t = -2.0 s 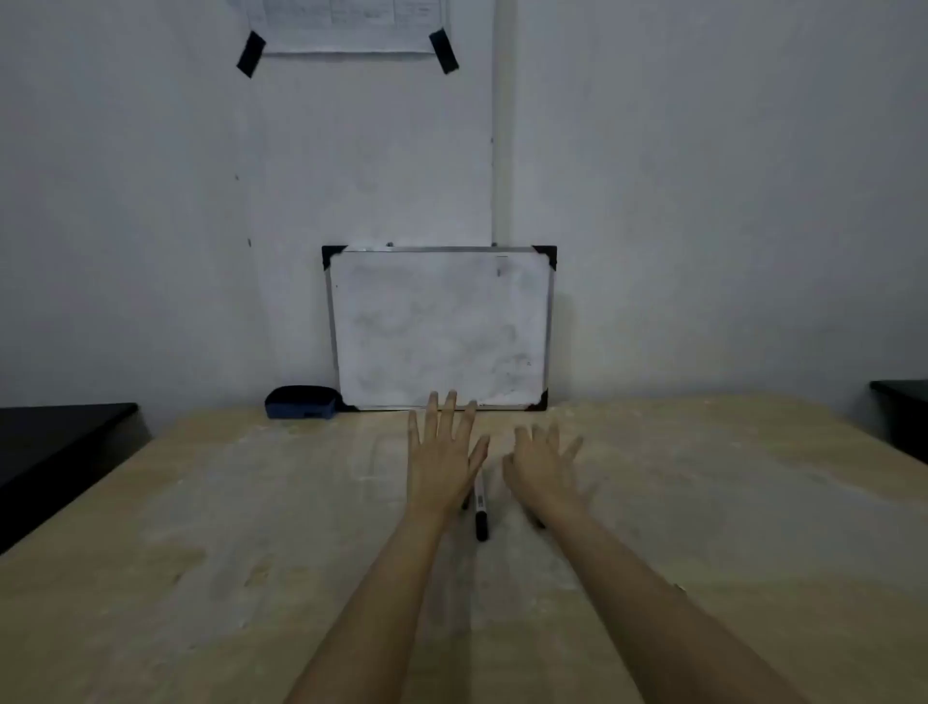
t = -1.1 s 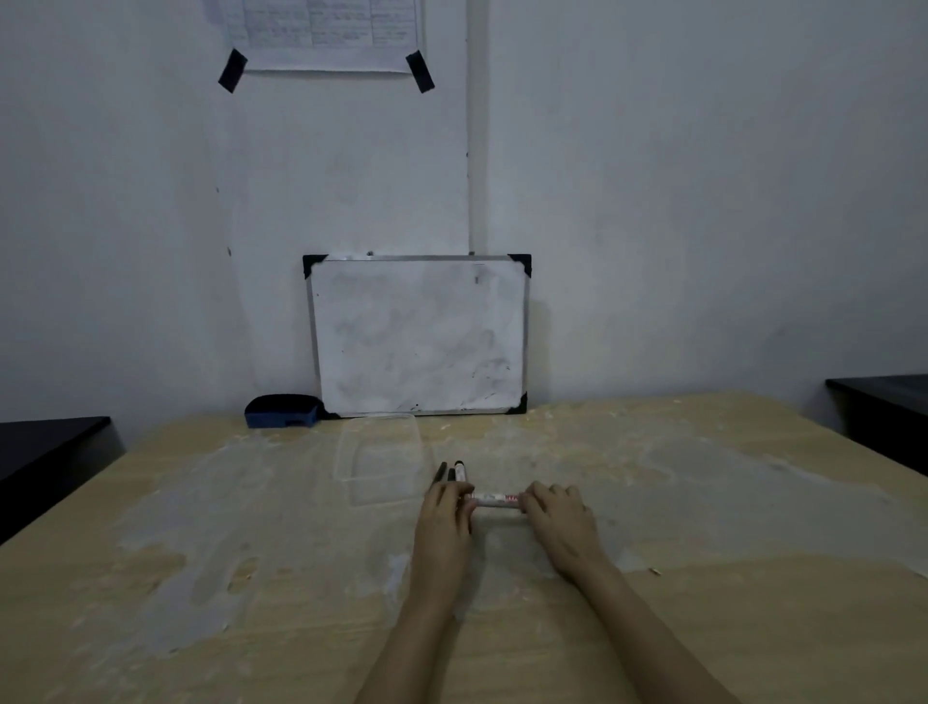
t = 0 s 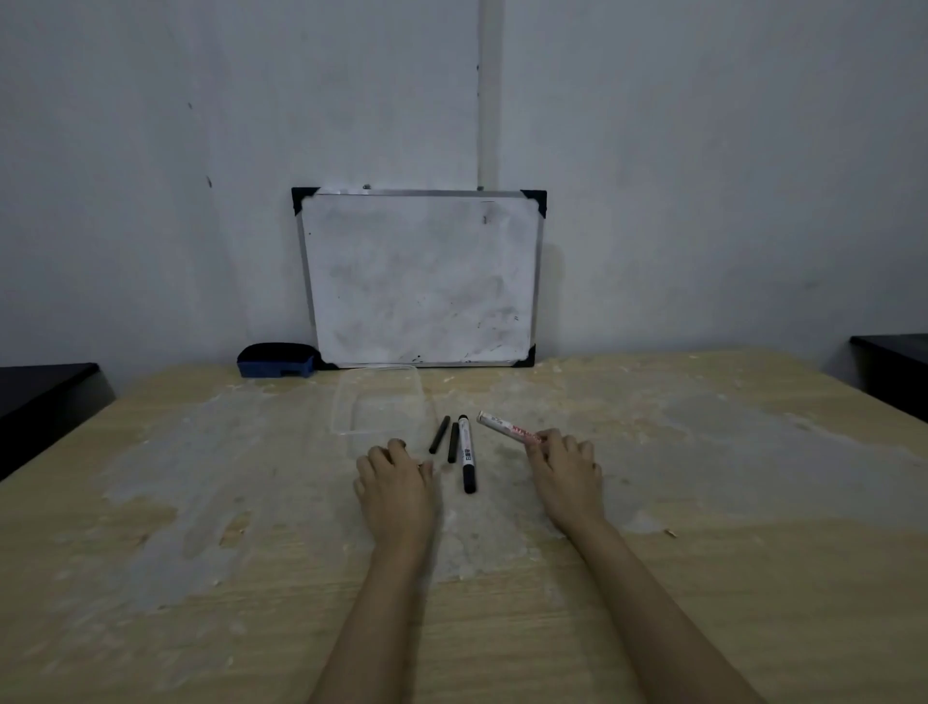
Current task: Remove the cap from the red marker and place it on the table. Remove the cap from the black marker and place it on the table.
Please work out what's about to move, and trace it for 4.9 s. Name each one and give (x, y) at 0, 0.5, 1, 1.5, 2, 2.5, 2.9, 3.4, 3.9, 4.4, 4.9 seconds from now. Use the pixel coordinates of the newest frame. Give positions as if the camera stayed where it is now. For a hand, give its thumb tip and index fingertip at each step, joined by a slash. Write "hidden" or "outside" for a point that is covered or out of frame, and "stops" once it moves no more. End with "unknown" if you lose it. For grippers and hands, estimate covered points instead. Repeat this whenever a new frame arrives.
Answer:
white marker with red label: (513, 431) (491, 445) (500, 411) (549, 435) (528, 440) (542, 434) (544, 434) (535, 418) (516, 443) (515, 445) (512, 449)
small white marker end plug: (397, 443) (407, 457) (416, 471) (416, 471) hidden hidden hidden (428, 465) (456, 451) stops
black ink cartridge: hidden hidden hidden (412, 392) (354, 410) stops
left hand: (422, 462)/(399, 454) (443, 430)/(448, 420) (474, 458)/(487, 456) (382, 398)/(379, 398) (434, 418)/(419, 427) (429, 442)/(427, 430) (431, 438)/(432, 424) (431, 460)/(414, 452) (455, 451)/(460, 440) (456, 453)/(463, 442) (457, 454)/(468, 449)
right hand: (530, 438)/(536, 441) (515, 448)/(497, 429) (510, 373)/(529, 343) (574, 418)/(600, 421) (552, 422)/(579, 426) (565, 422)/(589, 426) (570, 423)/(587, 421) (562, 417)/(566, 420) (545, 425)/(569, 423) (534, 427)/(559, 428) (522, 436)/(556, 428)

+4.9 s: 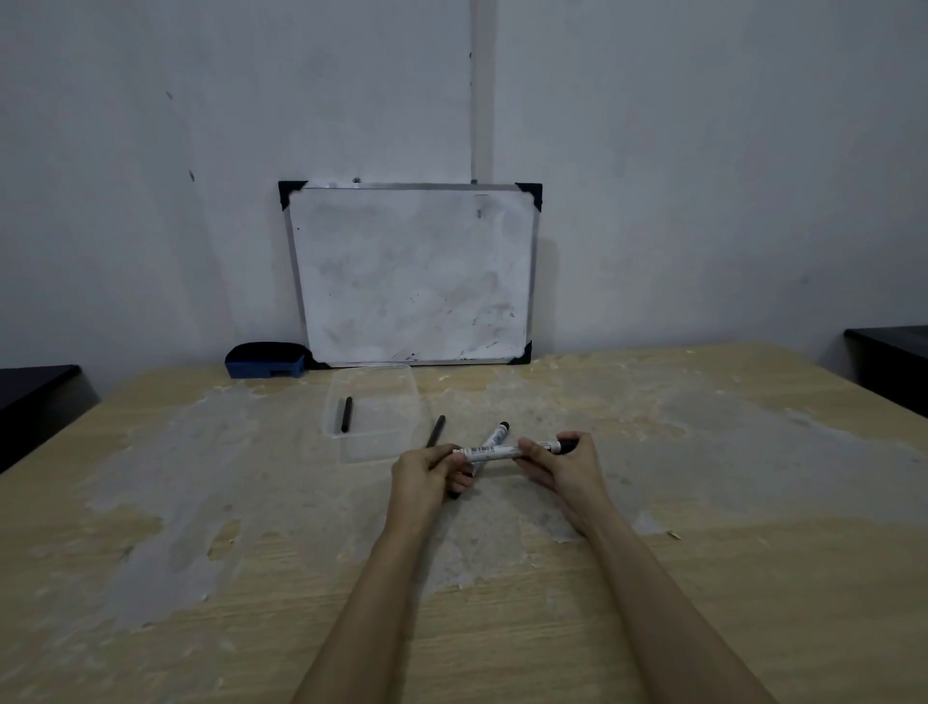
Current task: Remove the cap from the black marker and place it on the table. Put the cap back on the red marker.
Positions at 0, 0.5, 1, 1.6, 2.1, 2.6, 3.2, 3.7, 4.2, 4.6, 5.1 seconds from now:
white marker with red label: (512, 451) (518, 442) (493, 428) (492, 448) stops
white marker with black ends: (486, 447) (486, 447) (435, 391) (512, 379) (511, 449) (533, 436) (504, 437) (502, 425) (477, 424) (472, 429) (542, 406)
small black marker end cap: (503, 425) (503, 425) (435, 351) (509, 346) (476, 401) (448, 448) (471, 462) stops
black ink cartridge: hidden hidden hidden hidden hidden hidden hidden hidden hidden (456, 461) (406, 395)
left hand: (455, 456)/(466, 452) (463, 436)/(463, 435) (437, 424)/(431, 430) (484, 421)/(468, 404) (491, 438)/(490, 445) (433, 424)/(462, 439) (462, 414)/(463, 400) (466, 444)/(482, 452) (454, 444)/(489, 456) (454, 447)/(486, 457) (374, 402)/(385, 398)
right hand: (522, 437)/(556, 428) (525, 427)/(560, 426) (495, 451)/(494, 450) (503, 405)/(499, 409) (522, 420)/(512, 449) (540, 413)/(550, 452) (535, 441)/(505, 407) (511, 393)/(539, 365) (487, 396)/(495, 372) (502, 394)/(504, 375) (586, 393)/(604, 390)

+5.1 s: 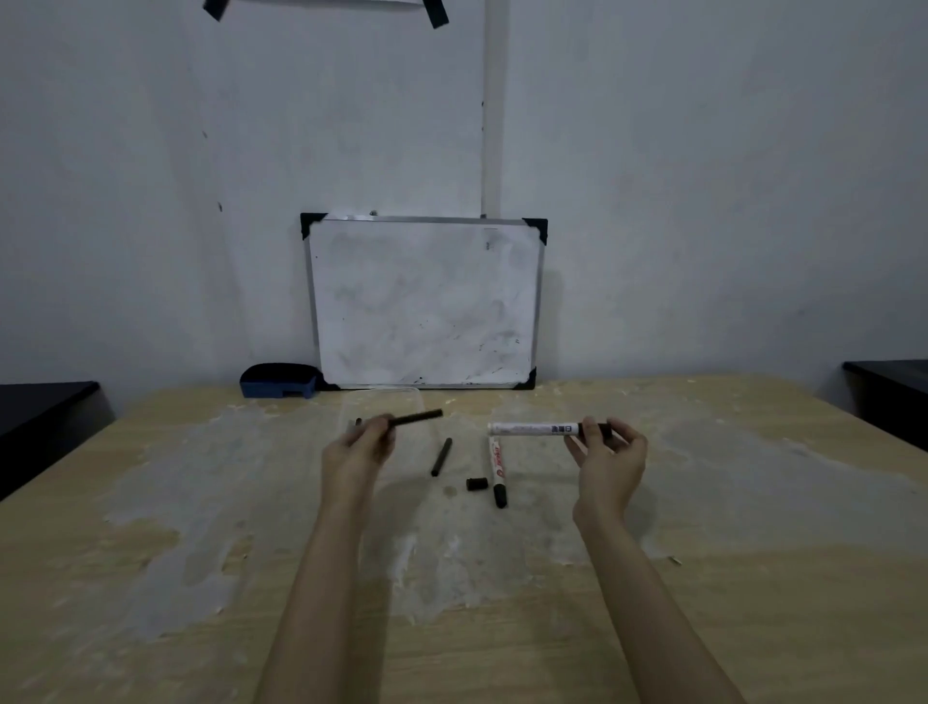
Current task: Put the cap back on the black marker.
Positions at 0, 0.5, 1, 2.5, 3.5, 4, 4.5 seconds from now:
white marker with black ends: (548, 428) (520, 450) (524, 456) (536, 445) (532, 463) (530, 469) (517, 458)
small black marker end cap: (477, 483) (477, 483) (477, 483) (480, 484) (476, 472) (472, 471) (461, 462)
black ink cartridge: (416, 417) (387, 430) (361, 442) stops
left hand: (386, 423)/(396, 420) (410, 426)/(379, 424) (438, 458)/(435, 445) (484, 479)/(486, 468) (471, 470)/(477, 466) (468, 475)/(473, 465) (460, 463)/(468, 458)
right hand: (589, 418)/(606, 416) (555, 436)/(571, 440) (559, 444)/(576, 450) (569, 451)/(573, 449) (567, 448)/(581, 447) (542, 453)/(568, 454) (524, 446)/(555, 443)

